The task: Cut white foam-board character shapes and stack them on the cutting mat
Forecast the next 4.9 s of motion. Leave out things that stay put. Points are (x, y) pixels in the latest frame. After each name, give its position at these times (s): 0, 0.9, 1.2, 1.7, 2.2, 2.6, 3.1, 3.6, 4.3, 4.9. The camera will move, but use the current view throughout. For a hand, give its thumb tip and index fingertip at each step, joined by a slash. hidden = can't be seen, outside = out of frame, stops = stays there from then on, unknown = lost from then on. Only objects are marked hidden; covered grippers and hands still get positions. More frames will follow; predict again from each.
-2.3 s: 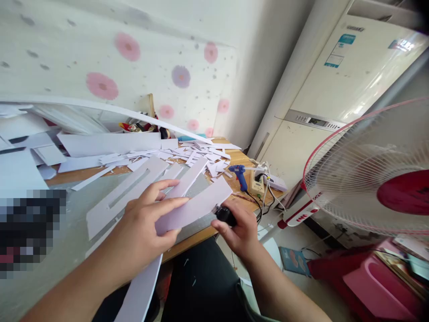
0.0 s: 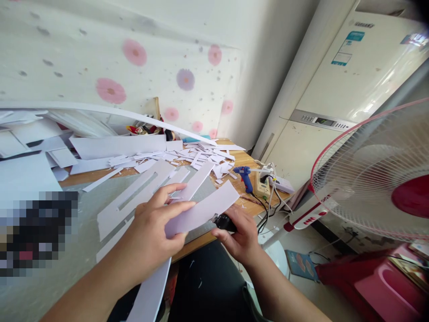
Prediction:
white foam-board character cutout: (169, 199) (168, 198) (165, 198) (167, 198) (165, 198) (155, 188) (157, 204) (160, 208) (133, 208) (141, 203)
black utility knife: (225, 223) (229, 221) (242, 208) (226, 224) (234, 216) (236, 222) (224, 226) (227, 223) (214, 227) (202, 229)
left hand: (177, 226)/(193, 207) (174, 228)/(193, 208) (170, 228)/(189, 210) (173, 227)/(191, 208) (172, 229)/(189, 210) (169, 221)/(188, 206) (174, 223)/(185, 199) unknown
right hand: (211, 234)/(213, 214) (216, 233)/(216, 214) (231, 215)/(232, 200) (213, 234)/(215, 216) (224, 222)/(226, 209) (234, 200)/(227, 197) (218, 203)/(223, 205) (224, 200)/(229, 200) (222, 203)/(213, 205) (191, 222)/(195, 226)

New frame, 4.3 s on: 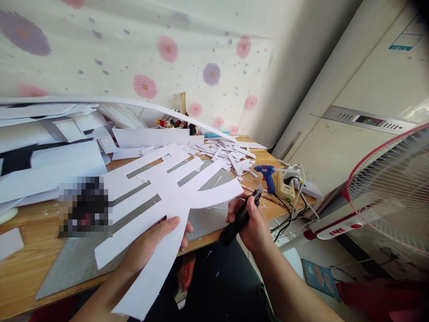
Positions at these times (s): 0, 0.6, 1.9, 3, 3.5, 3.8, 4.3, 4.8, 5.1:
white foam-board character cutout: (169, 192) (176, 188) (179, 190) (179, 192) (188, 191) (186, 190) (192, 196) (187, 210) (192, 213)
black utility knife: (239, 220) (230, 220) (217, 212) (250, 231) (250, 228) (250, 227) (260, 228) (262, 229) (263, 230)
left hand: (183, 215)/(188, 228) (179, 208)/(188, 212) (183, 211)/(191, 219) (182, 230)/(180, 247) (169, 211)/(169, 210) (164, 216)/(169, 213) (139, 219)/(144, 207) (168, 183)/(137, 158) (160, 186)/(136, 160)
right hand: (249, 198)/(238, 199) (221, 212)/(221, 217) (207, 216)/(208, 211) (242, 205)/(244, 210) (245, 206)/(249, 210) (244, 209)/(248, 212) (254, 212)/(258, 214) (254, 216)/(257, 218) (257, 215)/(261, 217)

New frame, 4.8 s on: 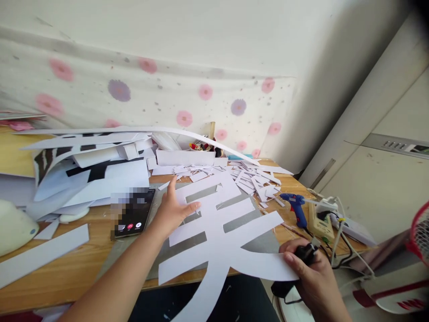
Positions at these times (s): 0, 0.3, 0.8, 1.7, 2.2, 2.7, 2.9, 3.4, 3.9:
white foam-board character cutout: (214, 231) (219, 234) (225, 234) (226, 236) (221, 236) (221, 234) (223, 236) (229, 235) (221, 238)
black utility knife: (295, 268) (297, 270) (304, 268) (303, 265) (299, 264) (298, 268) (302, 270) (309, 272) (302, 271)
left hand: (199, 201)/(176, 176) (193, 203)/(175, 178) (169, 212)/(168, 200) (184, 226)/(181, 229) (181, 224)/(176, 225) (177, 222)/(175, 224) (175, 218)/(174, 222) (184, 207)/(181, 204) (176, 207)/(171, 206)
right hand: (285, 250)/(288, 254) (289, 250)/(292, 253) (295, 247)/(301, 251) (294, 248)/(299, 252) (287, 250)/(292, 255) (288, 253)/(293, 257) (293, 253)/(298, 255) (301, 256)/(308, 257) (291, 255)/(295, 258)

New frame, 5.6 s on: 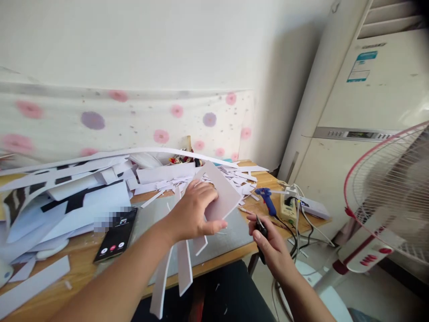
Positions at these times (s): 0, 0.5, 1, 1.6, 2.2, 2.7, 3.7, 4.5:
white foam-board character cutout: (194, 219) (202, 218) (202, 215) (200, 214) (200, 214) (197, 215) (190, 217) (188, 217)
black utility knife: (261, 237) (245, 232) (238, 237) (235, 233) (236, 231) (229, 242) (219, 234) (216, 230)
left hand: (228, 222)/(211, 208) (231, 250)/(228, 218) (225, 240)/(231, 213) (223, 239)/(230, 212) (221, 235)/(228, 211) (214, 226)/(224, 209) (204, 222)/(220, 206) (202, 219)/(216, 200)
right hand: (253, 230)/(248, 218) (238, 236)/(236, 222) (229, 241)/(231, 227) (225, 237)/(228, 223) (228, 234)/(231, 221) (232, 250)/(217, 234) (219, 234)/(217, 246) (216, 227)/(213, 239)

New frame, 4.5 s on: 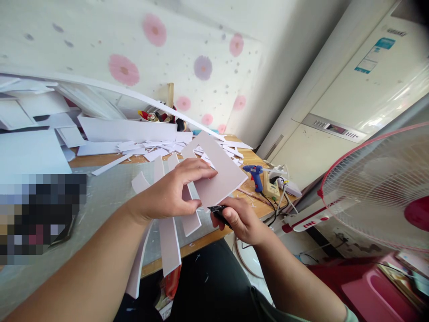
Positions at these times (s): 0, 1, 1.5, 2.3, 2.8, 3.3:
white foam-board character cutout: (176, 195) (175, 194) (175, 192) (195, 212) (194, 218) (203, 215)
black utility knife: (221, 214) (217, 219) (221, 221) (258, 220) (257, 224) (262, 203)
left hand: (197, 198)/(217, 174) (197, 199)/(216, 175) (199, 194)/(214, 174) (214, 229)/(239, 217) (147, 205)/(143, 182) (140, 196)/(136, 185)
right hand: (225, 212)/(212, 223) (224, 221)/(205, 224) (205, 209)/(210, 214) (251, 191)/(245, 192) (250, 204)/(249, 202) (252, 195)/(252, 194)

